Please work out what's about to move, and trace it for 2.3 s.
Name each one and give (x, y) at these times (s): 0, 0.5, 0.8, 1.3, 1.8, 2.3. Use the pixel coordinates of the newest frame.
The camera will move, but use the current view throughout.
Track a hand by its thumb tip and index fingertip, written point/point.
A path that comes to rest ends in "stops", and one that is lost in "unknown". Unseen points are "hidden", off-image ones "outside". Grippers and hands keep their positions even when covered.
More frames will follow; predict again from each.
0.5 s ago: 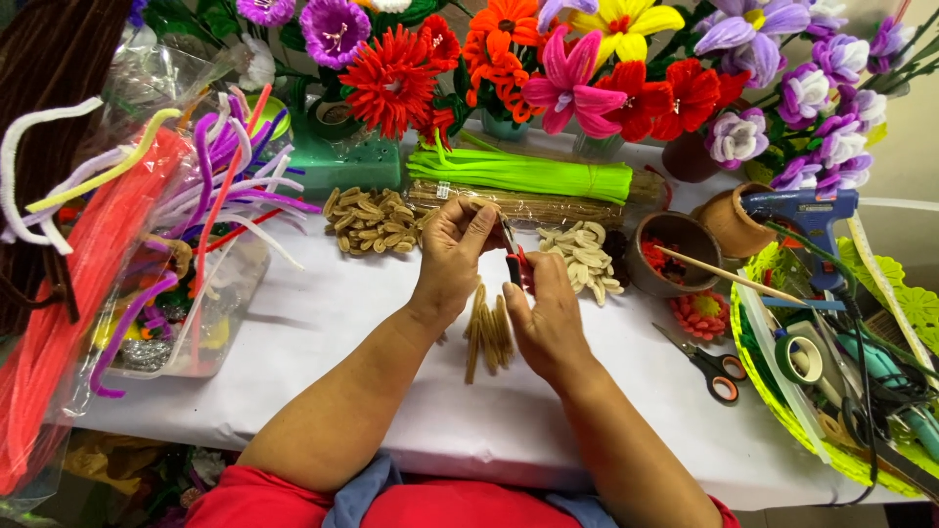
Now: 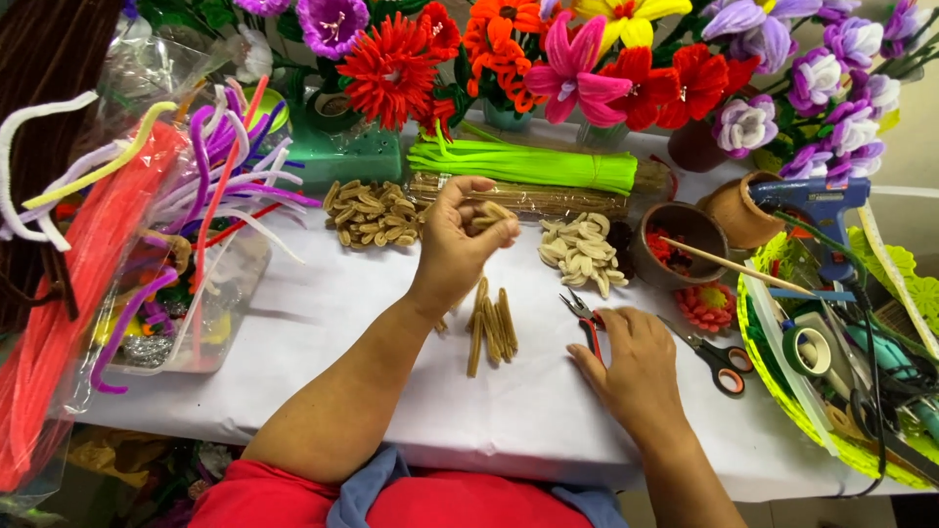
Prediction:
red and black pliers: (590, 323) (643, 321) stops
small tan pipe cleaner petal: (493, 214) (526, 228) (539, 224) (548, 241) stops
left hand: (516, 225)/(494, 190) (535, 249)/(511, 191) (533, 240)/(503, 189) (542, 261)/(534, 196) (539, 250)/(515, 189) (535, 252)/(510, 187)
right hand: (575, 342)/(598, 310) (537, 233)/(536, 231) (549, 234)/(547, 239) (547, 239)/(548, 244) (557, 235)/(555, 237) (556, 235)/(553, 242)

